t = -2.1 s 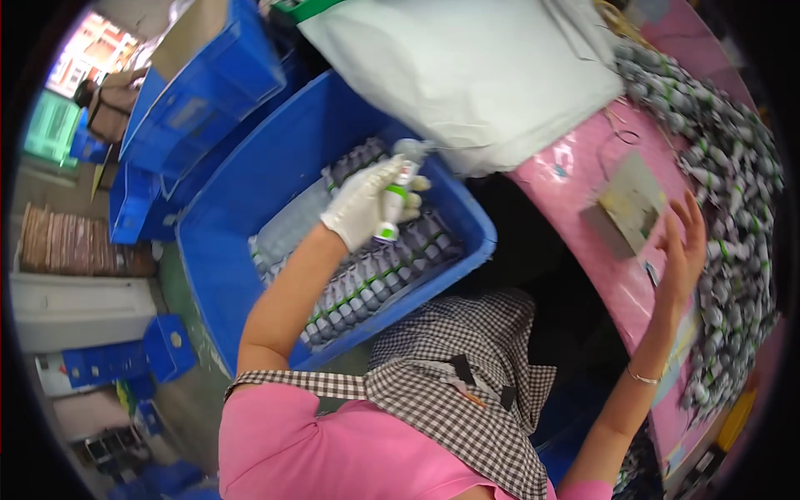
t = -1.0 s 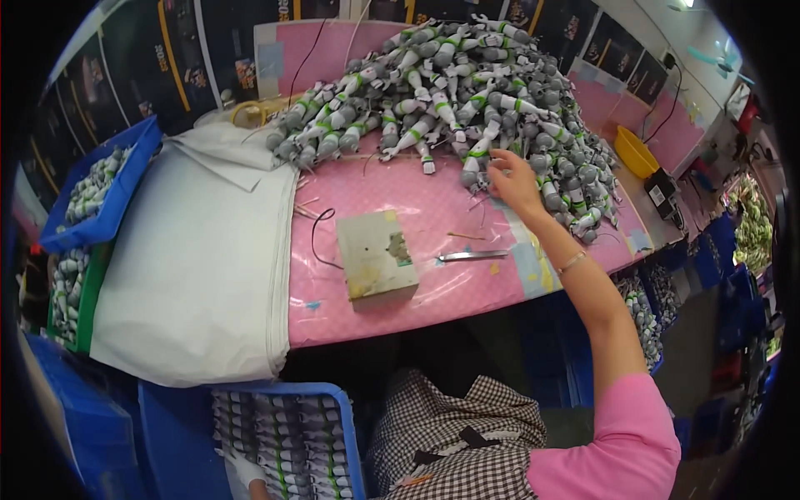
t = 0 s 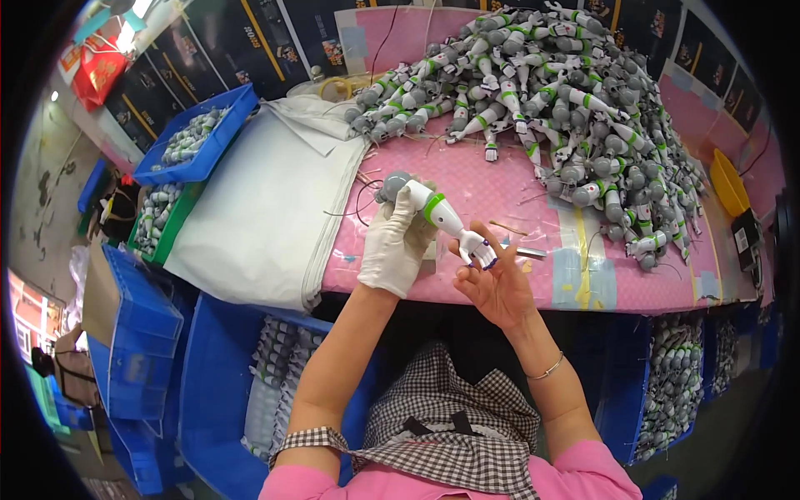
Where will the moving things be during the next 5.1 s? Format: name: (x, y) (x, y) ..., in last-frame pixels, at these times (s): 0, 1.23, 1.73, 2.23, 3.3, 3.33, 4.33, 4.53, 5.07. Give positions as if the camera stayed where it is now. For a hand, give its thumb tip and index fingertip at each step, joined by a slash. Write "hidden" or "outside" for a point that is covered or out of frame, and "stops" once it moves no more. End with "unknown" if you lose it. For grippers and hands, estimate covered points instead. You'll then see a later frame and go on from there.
white and green toy arm with grey ball joint: (434, 207) (423, 307) (405, 279) (407, 271) (403, 272) (403, 272) (404, 278) (296, 290) hidden
left hand: (400, 191)/(411, 183) (441, 298)/(441, 287) (418, 264)/(420, 258) (412, 250)/(424, 250) (411, 252)/(419, 251) (410, 252)/(419, 251) (409, 250)/(425, 252) (283, 268)/(300, 261) (230, 231)/(230, 232)
right hand: (500, 247)/(470, 224) (462, 234)/(447, 237) (447, 229)/(448, 226) (448, 226)/(454, 226) (448, 229)/(452, 233) (448, 230)/(451, 234) (456, 219)/(472, 221) (499, 243)/(491, 227) (547, 252)/(543, 249)

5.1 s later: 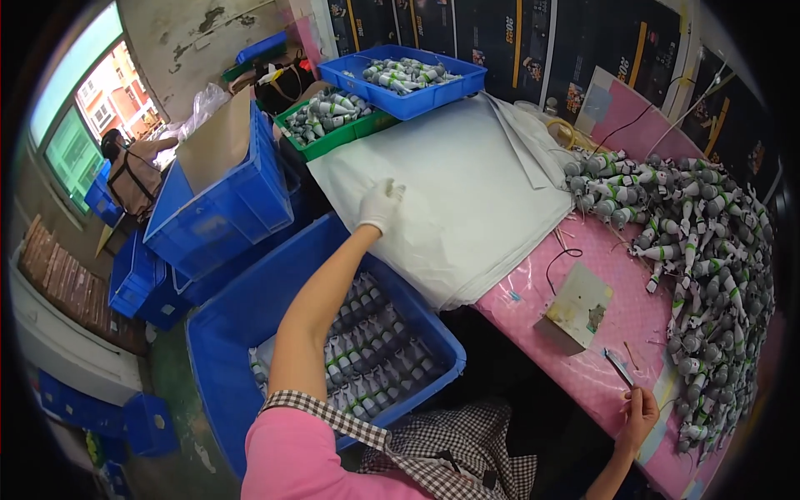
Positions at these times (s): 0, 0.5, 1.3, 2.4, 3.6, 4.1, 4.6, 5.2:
white and green toy arm with grey ball joint and wire: hidden hidden (634, 214) (556, 287) (571, 323) (552, 326) (532, 313) (565, 327)
left hand: (394, 181)/(390, 181) (418, 203)/(415, 192) (410, 199)/(408, 193) (529, 245)/(555, 243) (537, 262)/(571, 293) (532, 267)/(560, 293) (537, 295)/(532, 291) (574, 335)/(573, 316)
right hand: (637, 388)/(634, 384) (646, 379)/(642, 377) (619, 228)/(622, 237) (577, 348)/(557, 325) (548, 376)/(560, 356) (521, 375)/(535, 361) (582, 364)/(600, 348) (585, 325)/(588, 315)

